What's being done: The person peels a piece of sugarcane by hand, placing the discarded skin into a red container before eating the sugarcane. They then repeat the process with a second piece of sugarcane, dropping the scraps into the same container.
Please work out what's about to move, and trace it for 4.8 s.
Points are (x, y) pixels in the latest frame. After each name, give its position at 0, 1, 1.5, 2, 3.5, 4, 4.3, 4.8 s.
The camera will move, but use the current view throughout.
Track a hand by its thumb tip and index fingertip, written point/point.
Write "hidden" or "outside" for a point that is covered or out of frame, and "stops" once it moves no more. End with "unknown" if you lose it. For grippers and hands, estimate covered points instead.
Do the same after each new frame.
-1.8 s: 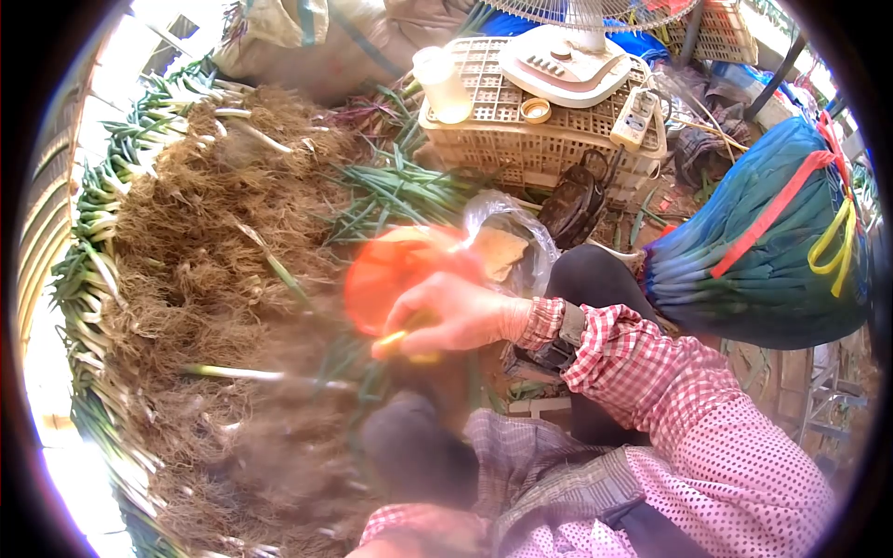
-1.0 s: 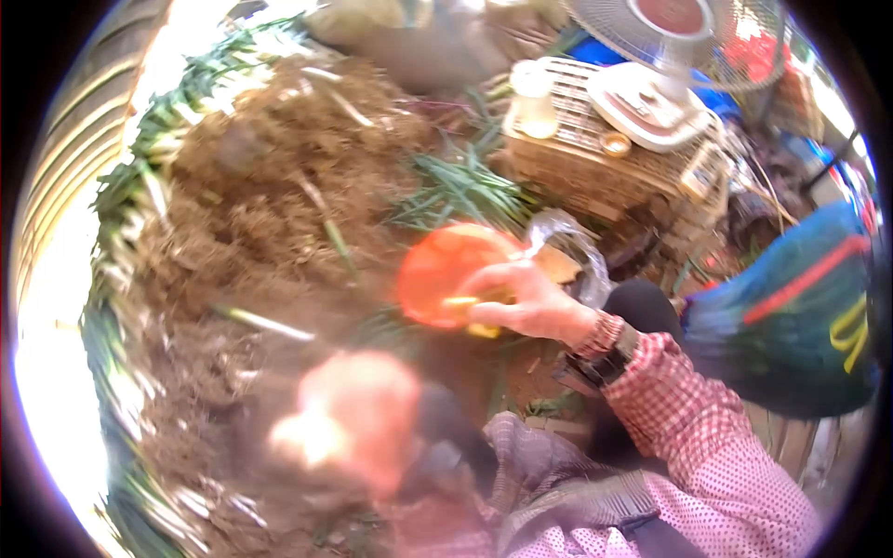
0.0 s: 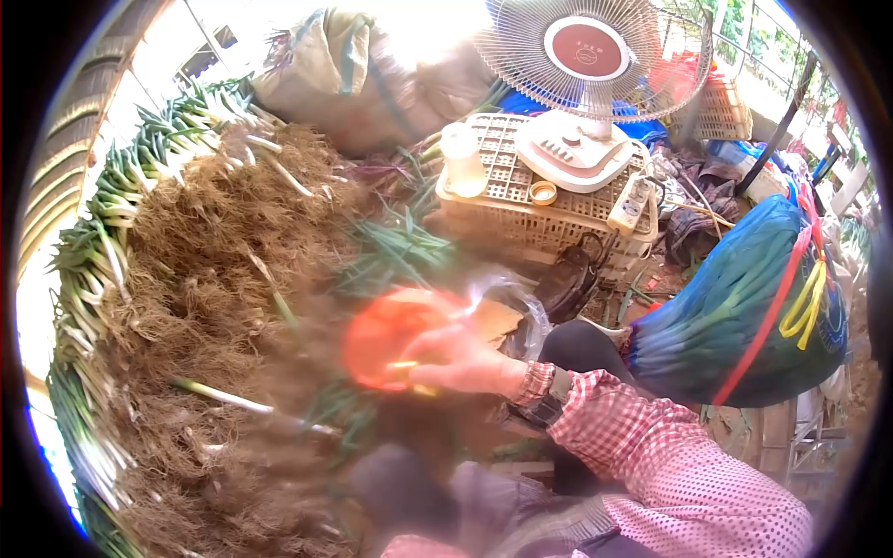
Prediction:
sausage-like stick in peeled yellow wrapper: (409, 371) (420, 349) (413, 350) (405, 367) (410, 372) stops
left hand: outside (307, 473)/(339, 437) outside outside outside outside outside outside
right hand: (408, 378)/(406, 365) (411, 359)/(402, 348) (414, 346)/(406, 336) (404, 367)/(399, 357) (409, 375)/(404, 366) (406, 383)/(399, 373) stops

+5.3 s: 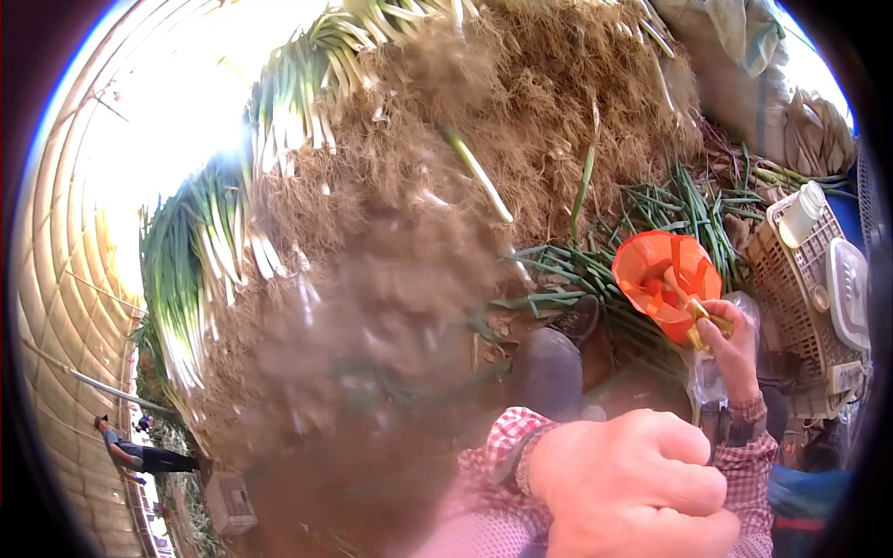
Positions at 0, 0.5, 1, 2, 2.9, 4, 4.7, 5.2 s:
pale bread-like piece of food: hidden hidden hidden hidden (456, 542) (424, 538) (421, 538) (443, 530)
left hand: outside/(692, 544) (724, 543)/(701, 539) outside outside outside outside outside outside

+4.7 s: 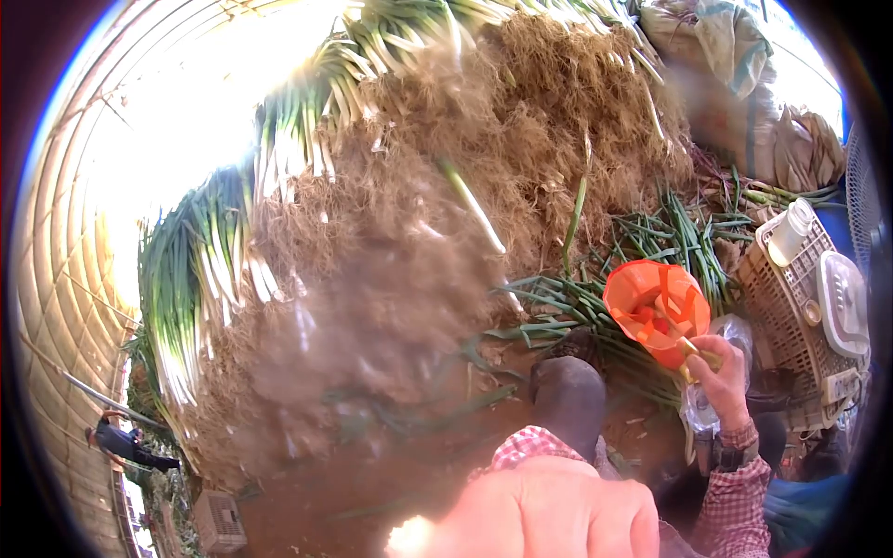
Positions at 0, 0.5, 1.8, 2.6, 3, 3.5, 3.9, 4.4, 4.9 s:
sausage-like stick in peeled yellow wrapper: (695, 353) (693, 353) (687, 358) (684, 359) (683, 359) (682, 358) (675, 362) (665, 335) (660, 333)
pale bread-like piece of food: (409, 538) (428, 530) (407, 531) (426, 526) (408, 528) (400, 528) (389, 524) (411, 517) (401, 507)
right hand: (690, 358)/(692, 349) (688, 359)/(689, 349) (685, 362)/(686, 352) (683, 363)/(685, 352) (682, 365)/(684, 353) (680, 365)/(683, 351) (672, 368)/(675, 353) (663, 337)/(662, 329) (657, 333)/(656, 325)

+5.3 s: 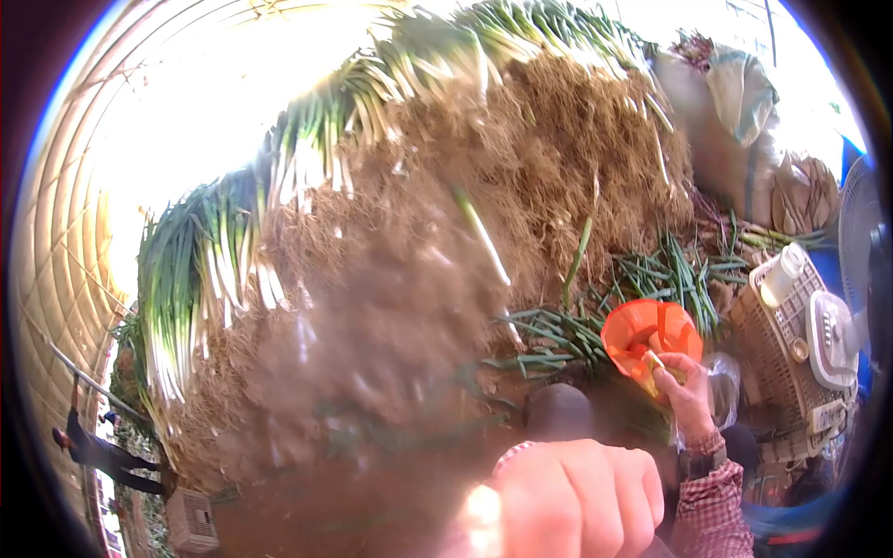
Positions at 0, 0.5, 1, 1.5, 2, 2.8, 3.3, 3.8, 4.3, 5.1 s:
sausage-like stick in peeled yellow wrapper: (657, 367) (667, 377) (658, 359) (663, 434) outside outside (697, 445) (647, 474) (498, 529) (403, 467)
pale bread-like piece of food: (480, 513) (643, 363) (617, 343) (653, 363) (682, 379) (680, 383) (676, 379) (671, 375) (665, 370) hidden
left hand: outside (647, 374)/(673, 373) (627, 335)/(633, 344) (671, 360)/(674, 367) (679, 369)/(680, 375) (685, 381)/(683, 388) (704, 376)/(702, 382) (701, 375)/(699, 381) (666, 371)/(665, 377) (563, 375)/(567, 379)
right hand: (656, 369)/(654, 362) (669, 371)/(667, 363) (669, 351)/(666, 334) (659, 473)/(676, 371) outside outside (666, 477)/(695, 417) (632, 501)/(648, 443) (508, 518)/(503, 485) (400, 495)/(407, 444)

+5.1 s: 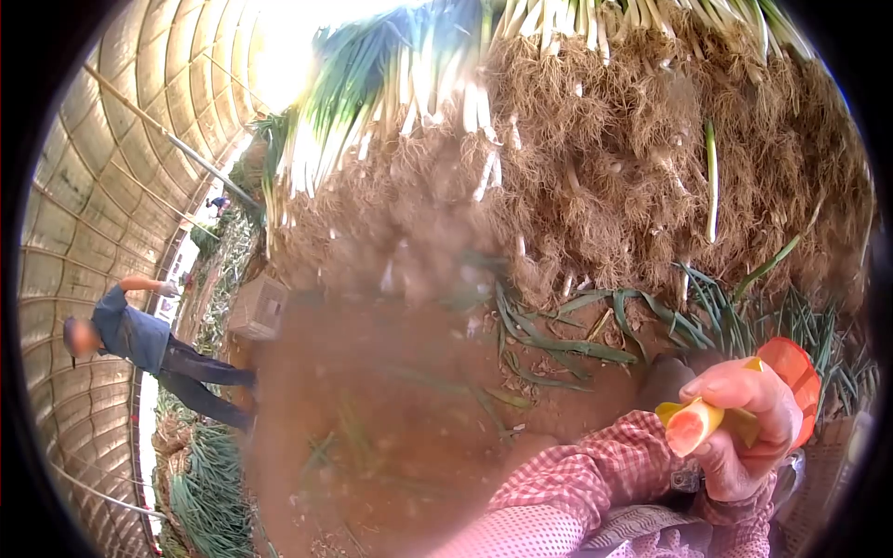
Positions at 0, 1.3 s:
sausage-like stick in peeled yellow wrapper: (698, 421) (830, 379)
left hand: (738, 371)/(735, 377) (810, 469)/(803, 469)
right hand: (685, 460)/(704, 391) (821, 390)/(843, 354)

